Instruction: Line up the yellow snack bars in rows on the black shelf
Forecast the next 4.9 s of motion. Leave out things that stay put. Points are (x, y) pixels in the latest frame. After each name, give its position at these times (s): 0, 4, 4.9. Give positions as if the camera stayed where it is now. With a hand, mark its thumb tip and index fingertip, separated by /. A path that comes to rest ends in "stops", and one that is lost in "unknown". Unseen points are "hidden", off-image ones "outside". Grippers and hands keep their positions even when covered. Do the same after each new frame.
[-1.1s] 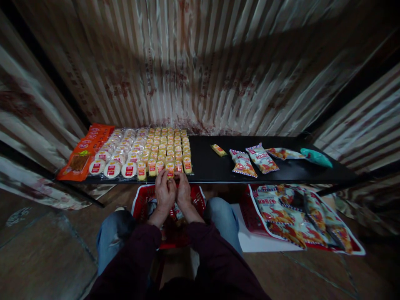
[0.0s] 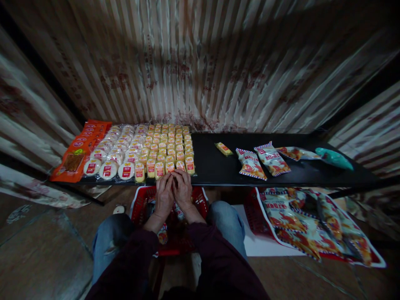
yellow snack bar with red label: hidden (176, 216) (179, 225)
left hand: (171, 185)/(175, 176) (177, 225)/(178, 218) (175, 225)/(177, 215)
right hand: (174, 179)/(170, 172) (179, 215)/(178, 213) (181, 217)/(179, 216)

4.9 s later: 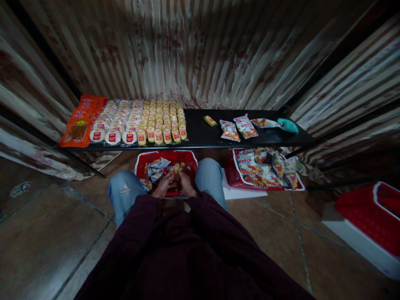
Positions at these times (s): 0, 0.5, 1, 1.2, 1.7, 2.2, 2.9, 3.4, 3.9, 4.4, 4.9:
yellow snack bar with red label: (177, 177) (178, 172) (178, 171) (179, 169) (179, 168) (180, 167) (182, 160) (189, 152) (193, 141) (198, 129) (198, 122)
left hand: (173, 176)/(174, 171) (175, 175)/(176, 172) (177, 177)/(177, 171) (177, 177)/(176, 170) (177, 174)/(177, 169) (177, 174)/(177, 168) (181, 168)/(179, 162) (187, 160)/(186, 155) (190, 150)/(191, 144) (195, 137)/(197, 131) (196, 130)/(198, 125)
right hand: (178, 170)/(176, 172) (181, 169)/(178, 171) (182, 169)/(178, 170) (182, 168)/(179, 170) (183, 168)/(181, 168) (184, 167)/(180, 167) (185, 163)/(185, 160) (191, 155)/(191, 151) (196, 144)/(195, 143) (201, 131)/(200, 131) (200, 125)/(199, 124)

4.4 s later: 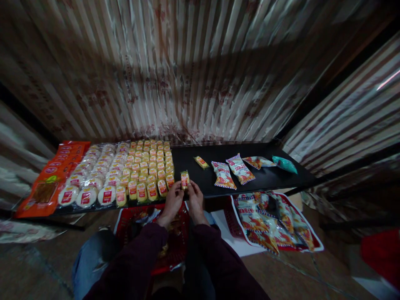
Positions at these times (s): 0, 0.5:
yellow snack bar with red label: (185, 180) (185, 170)
left hand: (182, 191)/(184, 183) (183, 181)/(185, 173)
right hand: (188, 185)/(188, 181) (187, 174)/(186, 171)

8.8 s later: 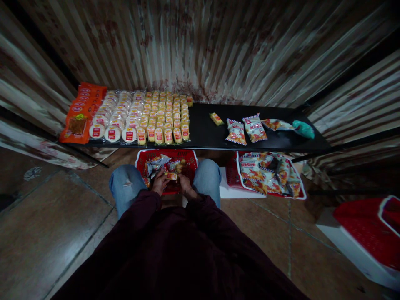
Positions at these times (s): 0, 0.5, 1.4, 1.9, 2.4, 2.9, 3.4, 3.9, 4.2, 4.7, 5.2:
yellow snack bar with red label: (171, 176) (173, 172) (183, 167) (184, 166) (182, 163) (180, 166) (180, 165) (181, 165) (184, 167) (190, 159) (200, 143)
left hand: (167, 176)/(166, 170) (171, 176)/(167, 176) (182, 172)/(178, 173) (184, 172)/(181, 172) (183, 171)/(180, 170) (179, 170)/(178, 168) (182, 172)/(180, 171) (181, 172)/(180, 171) (181, 171)/(181, 171) (185, 167)/(187, 163) (194, 152)/(197, 146)
right hand: (179, 173)/(177, 178) (181, 168)/(180, 169) (188, 166)/(181, 171) (188, 167)/(186, 166) (185, 169)/(187, 166) (186, 170)/(185, 166) (186, 171)/(183, 168) (185, 170)/(183, 166) (184, 170)/(184, 166) (193, 164)/(193, 160) (202, 149)/(201, 145)

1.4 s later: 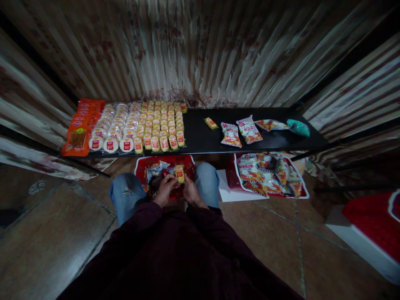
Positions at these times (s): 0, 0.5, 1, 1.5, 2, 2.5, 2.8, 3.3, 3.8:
yellow snack bar with red label: (179, 173) (180, 172) (179, 170) (177, 172) (177, 172) (177, 171) (181, 173) (186, 165) (194, 148)
left hand: (179, 178)/(175, 180) (181, 178)/(178, 178) (180, 177)/(177, 176) (176, 176)/(175, 174) (179, 178)/(177, 177) (178, 178)/(177, 177) (178, 177)/(178, 177) (182, 173)/(183, 168) (189, 158)/(192, 152)
right hand: (184, 172)/(178, 177) (184, 173)/(183, 172) (181, 175)/(184, 171) (183, 176)/(182, 172) (183, 177)/(180, 174) (181, 176)/(180, 172) (181, 176)/(181, 172) (189, 169)/(189, 165) (197, 155)/(196, 151)

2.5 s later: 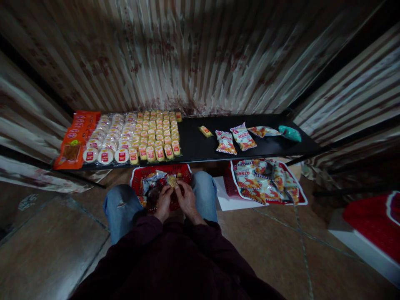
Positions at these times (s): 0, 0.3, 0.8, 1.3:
yellow snack bar with red label: (173, 182) (177, 183) (182, 175) (189, 158)
left hand: (173, 189)/(173, 188) (174, 188)/(174, 188) (178, 183)/(179, 178) (184, 167)/(187, 161)
right hand: (177, 186)/(176, 183) (176, 187)/(177, 181) (185, 179)/(185, 175) (192, 164)/(192, 160)

